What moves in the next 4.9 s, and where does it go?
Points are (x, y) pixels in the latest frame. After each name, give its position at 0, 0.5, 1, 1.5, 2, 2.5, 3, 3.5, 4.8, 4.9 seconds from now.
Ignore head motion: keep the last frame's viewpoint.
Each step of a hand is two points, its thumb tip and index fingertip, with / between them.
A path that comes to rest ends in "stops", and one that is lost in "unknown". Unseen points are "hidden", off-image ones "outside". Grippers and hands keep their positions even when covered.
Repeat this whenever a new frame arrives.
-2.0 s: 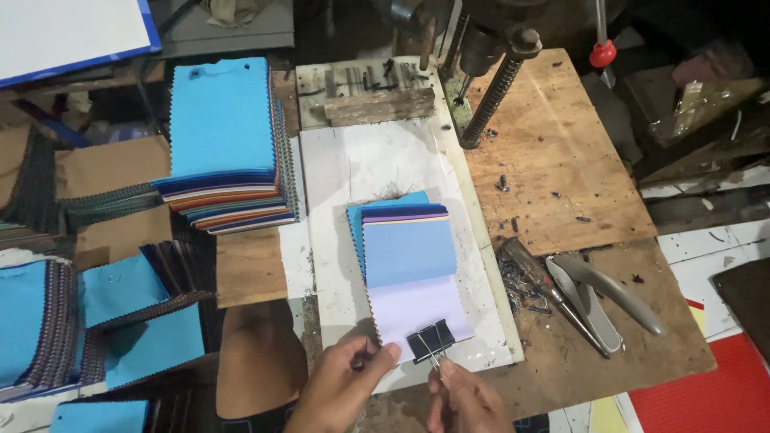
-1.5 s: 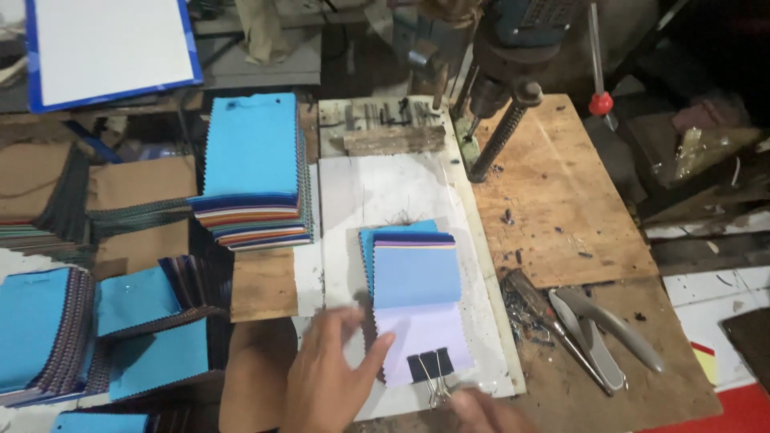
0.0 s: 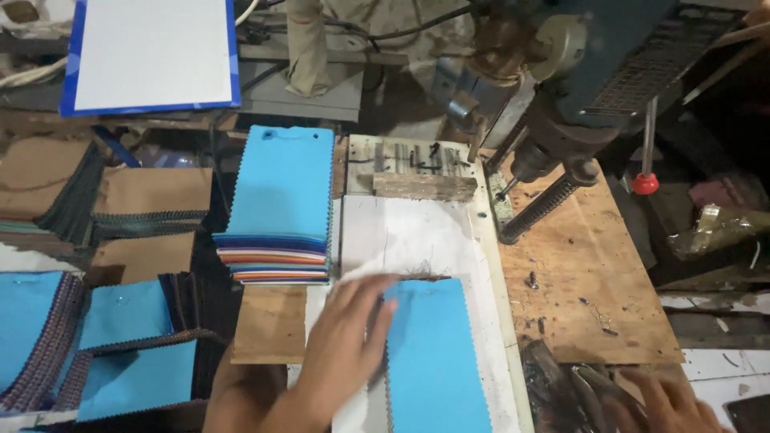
blue fabric swatch book: (433, 361) (427, 383) (392, 381) (389, 385) (407, 386) (407, 382) (396, 380) (418, 388) (425, 409) (432, 412)
grey plier stapler: (608, 401) (591, 372) (428, 399) (413, 400) (400, 399) (402, 403) (392, 401) (401, 405) (458, 401) (519, 399)
left hand: (392, 311)/(398, 289) (366, 346)/(368, 338) (346, 390)/(353, 381) (347, 392)/(348, 387) (341, 387)/(344, 386) (345, 391)/(344, 388) (347, 393)/(339, 391) (350, 385)/(348, 388) (352, 398)/(347, 370) (363, 430)/(359, 396)
right hand: (605, 377)/(627, 359) (601, 390)/(608, 353) (426, 423)/(411, 382) (393, 415)/(408, 384) (394, 421)/(399, 384) (397, 422)/(403, 383) (374, 419)/(400, 391) outside/(389, 390) (488, 385)/(464, 341) (550, 378)/(519, 342)

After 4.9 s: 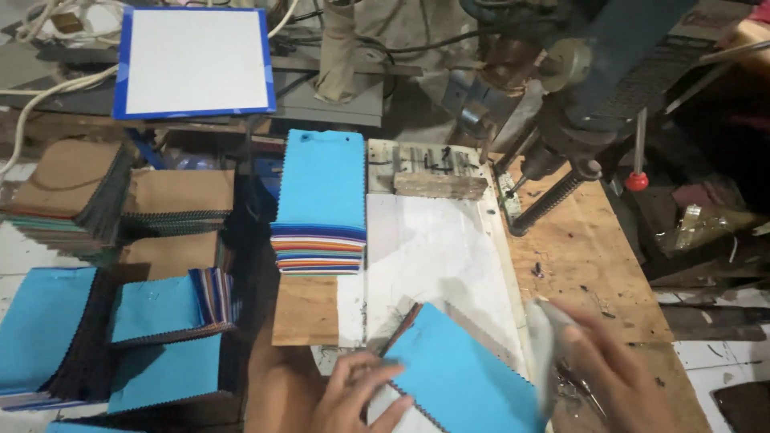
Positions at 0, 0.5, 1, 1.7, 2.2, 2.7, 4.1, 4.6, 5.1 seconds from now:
blue fabric swatch book: (463, 375) (476, 359) (451, 353) (472, 346) (374, 348) (456, 337) (481, 272) (466, 218) (469, 214)
black binder clip: hidden hidden outside outside outside (409, 402) (411, 270) (401, 213) (405, 208)
grey plier stapler: (544, 355) (608, 370) (632, 365) (698, 359) stops
left hand: (404, 392)/(399, 362) (410, 345)/(414, 314) (443, 422)/(413, 386) (463, 420)/(431, 367) (314, 409)/(313, 397) (387, 394)/(400, 344) (434, 314)/(438, 282) (424, 251)/(423, 223) (437, 243)/(408, 207)
right hand: (571, 335)/(541, 310) (604, 359)/(601, 335) (627, 365)/(632, 344) (527, 408)/(515, 365) (545, 344)/(539, 309) (511, 289)/(495, 288) (539, 270)/(533, 275) (522, 221)/(522, 226) (531, 205)/(519, 209)

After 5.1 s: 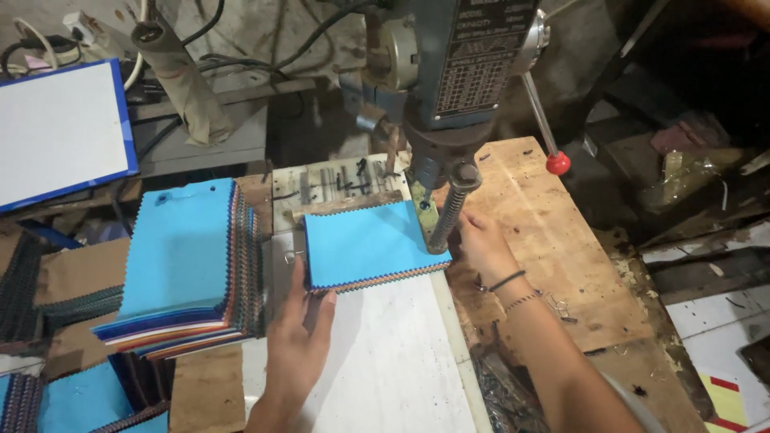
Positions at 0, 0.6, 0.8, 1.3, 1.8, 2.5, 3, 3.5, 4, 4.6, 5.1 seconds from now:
drill press feed handle with red knobs: (534, 96) (534, 96) (534, 96) (534, 96) (534, 96) (534, 96) (534, 96) (545, 35) (522, 47) (523, 18) (529, 37)
left hand: (329, 296)/(295, 257) (329, 300)/(295, 259) (325, 301)/(299, 258) (323, 300)/(316, 267) (331, 302)/(317, 265) (333, 302)/(320, 269) (326, 302)/(314, 270) (398, 264)/(395, 234) (421, 244)/(407, 208) stops
right hand: (454, 215)/(442, 221) (442, 227)/(437, 237) (443, 227)/(438, 240) (461, 252)/(461, 247) (444, 271)/(454, 252) (445, 271)/(447, 259) (445, 277)/(449, 258) outside (583, 42)/(569, 47) outside outside

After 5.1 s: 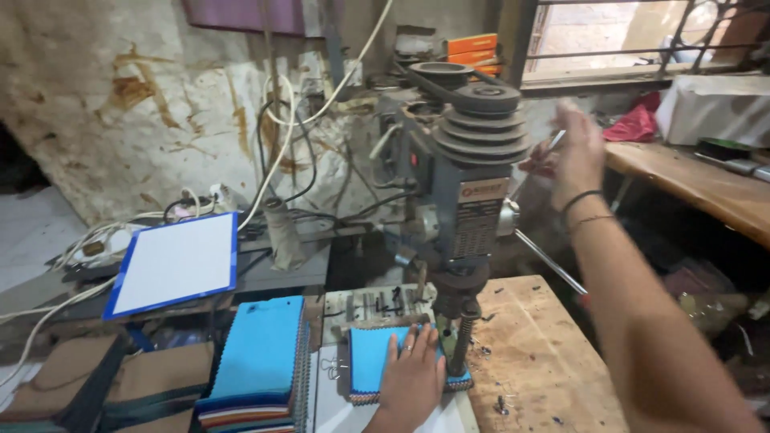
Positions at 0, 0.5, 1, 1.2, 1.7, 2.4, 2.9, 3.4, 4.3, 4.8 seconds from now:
left hand: (446, 361)/(436, 333) (404, 370)/(362, 335) (403, 369)/(362, 335) (403, 369)/(361, 335) (417, 413)/(368, 337) (408, 411)/(370, 339) stops
right hand: (563, 99)/(558, 117) (580, 121)/(581, 140) (586, 178)/(610, 213) (556, 197)/(557, 166) (556, 214)/(588, 240) (551, 215)/(581, 236) (550, 216)/(584, 243) (552, 215)/(580, 251) (554, 215)/(587, 257) (555, 218)/(592, 260)

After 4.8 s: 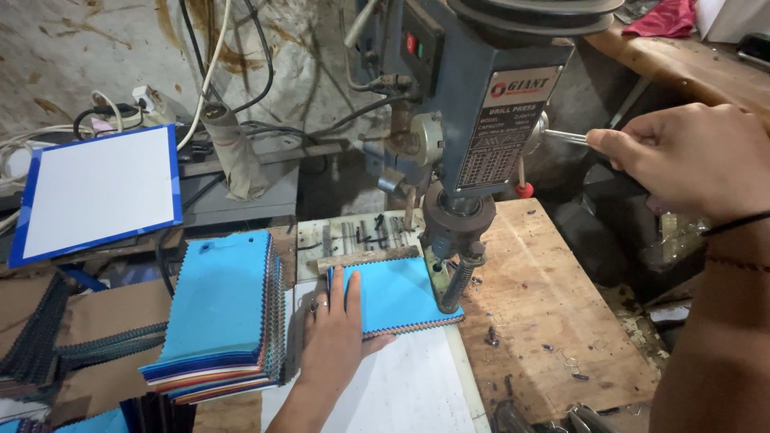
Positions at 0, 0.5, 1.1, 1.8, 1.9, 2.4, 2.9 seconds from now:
right hand: (594, 128)/(634, 184) (592, 129)/(630, 180) (593, 135)/(640, 183) (588, 137)/(621, 160) stops

